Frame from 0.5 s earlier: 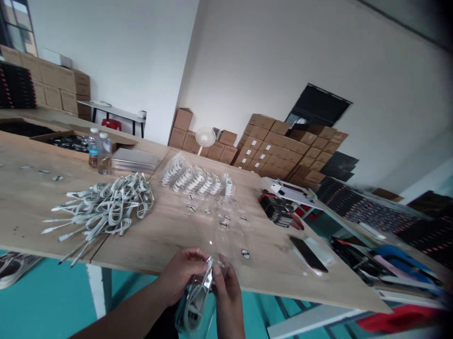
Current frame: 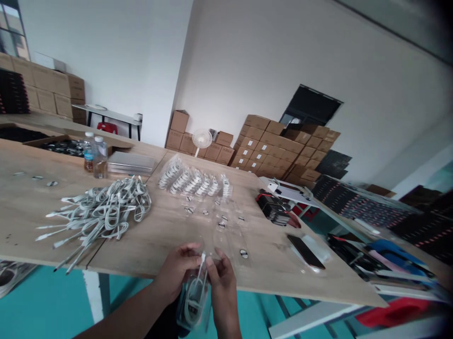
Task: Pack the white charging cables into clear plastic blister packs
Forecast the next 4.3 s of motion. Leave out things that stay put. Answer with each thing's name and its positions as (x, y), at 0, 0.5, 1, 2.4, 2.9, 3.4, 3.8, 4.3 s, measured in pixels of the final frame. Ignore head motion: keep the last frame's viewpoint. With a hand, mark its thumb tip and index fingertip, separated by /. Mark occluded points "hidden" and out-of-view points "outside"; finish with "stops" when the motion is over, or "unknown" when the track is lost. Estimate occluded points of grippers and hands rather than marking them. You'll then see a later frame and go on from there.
coiled white charging cable: (195, 293) (196, 265) (190, 267) outside outside outside outside outside
clear plastic blister pack: (195, 294) (196, 267) (190, 267) outside outside outside outside (186, 332)
left hand: (204, 257)/(200, 245) (193, 236)/(188, 233) (196, 239)/(193, 231) outside outside outside outside (194, 338)/(203, 315)
right hand: (210, 259)/(215, 249) (193, 279)/(207, 258) (186, 285)/(202, 260) outside outside outside outside (204, 300)/(201, 299)

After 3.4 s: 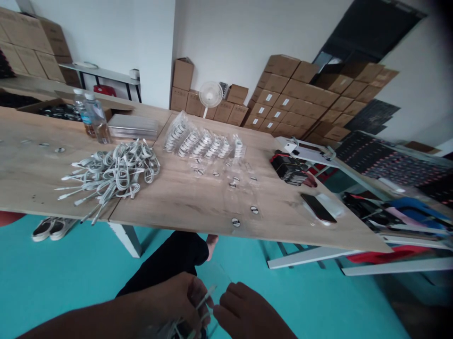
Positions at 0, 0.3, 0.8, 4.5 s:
coiled white charging cable: (188, 320) (186, 304) (196, 282) (320, 219)
clear plastic blister pack: (200, 306) (199, 291) (202, 271) (315, 218)
left hand: (206, 334)/(206, 317) (207, 297)/(206, 292) (210, 273)/(217, 257) (194, 213)/(207, 216)
right hand: (211, 311)/(219, 319) (222, 286)/(223, 300) (218, 247)/(215, 246) (208, 196)/(193, 200)

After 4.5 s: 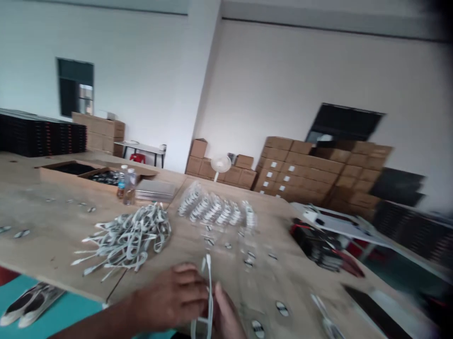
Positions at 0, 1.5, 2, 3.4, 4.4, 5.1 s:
coiled white charging cable: (206, 301) (244, 334) (240, 323) outside outside outside
clear plastic blister pack: (255, 313) (255, 313) (255, 313) (255, 313) outside outside
left hand: (199, 306)/(214, 312) (228, 326)/outside (227, 316)/outside outside (222, 307)/(223, 294) (217, 312)/(214, 284)
right hand: (215, 281)/(199, 285) (264, 321)/(249, 323) (233, 323)/(228, 338) outside (244, 336)/outside (226, 333)/outside

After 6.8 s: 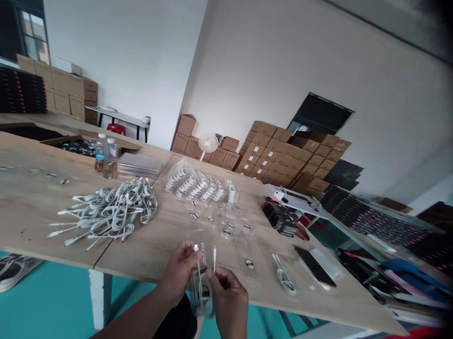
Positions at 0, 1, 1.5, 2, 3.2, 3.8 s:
coiled white charging cable: (203, 285) (200, 289) (197, 277) (198, 278) (197, 282) (200, 281)
left hand: (203, 250)/(199, 251) (212, 254)/(207, 253) (198, 239)/(194, 244) (196, 241)/(195, 243) (204, 254)/(202, 249) (204, 267)/(202, 242)
right hand: (209, 267)/(209, 271) (210, 269)/(202, 275) (204, 297)/(204, 296) (197, 296)/(200, 270) (204, 281)/(205, 268) (209, 281)/(215, 268)

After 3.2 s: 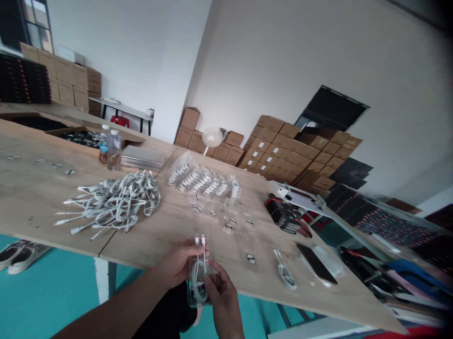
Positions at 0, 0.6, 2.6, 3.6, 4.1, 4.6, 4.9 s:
coiled white charging cable: (200, 276) (202, 275) hidden (291, 268) stops
clear plastic blister pack: (199, 276) (202, 274) hidden (291, 267) stops
coiled white charging cable: hidden hidden (120, 217) (189, 240) (209, 262) (213, 261) (218, 272)
left hand: (206, 248)/(205, 243) (206, 261)/(205, 237) (128, 224)/(129, 224) (189, 246)/(189, 240) (202, 262)/(209, 272) (202, 258)/(199, 275) (204, 265)/(198, 285)
right hand: (206, 274)/(207, 262) (210, 275)/(217, 262) unknown

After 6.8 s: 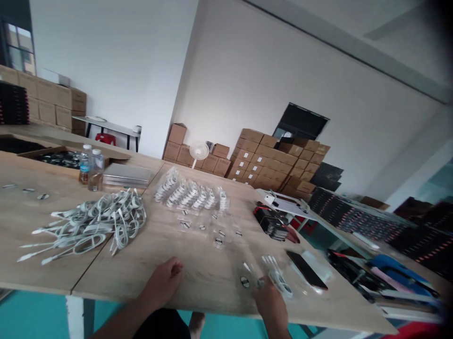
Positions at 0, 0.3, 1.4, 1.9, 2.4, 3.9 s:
coiled white charging cable: (259, 281) (251, 296) (198, 305) (191, 309) (186, 311) (185, 298)
clear plastic blister pack: (244, 274) (239, 288) hidden (179, 304) (180, 301) (184, 290)
left hand: (182, 273)/(183, 273) (206, 274)/(196, 256) unknown
right hand: (259, 289)/(256, 282) (253, 305)/(252, 296) (195, 282)/(196, 292) (186, 283)/(186, 295) (182, 283)/(182, 299) (189, 273)/(189, 286)

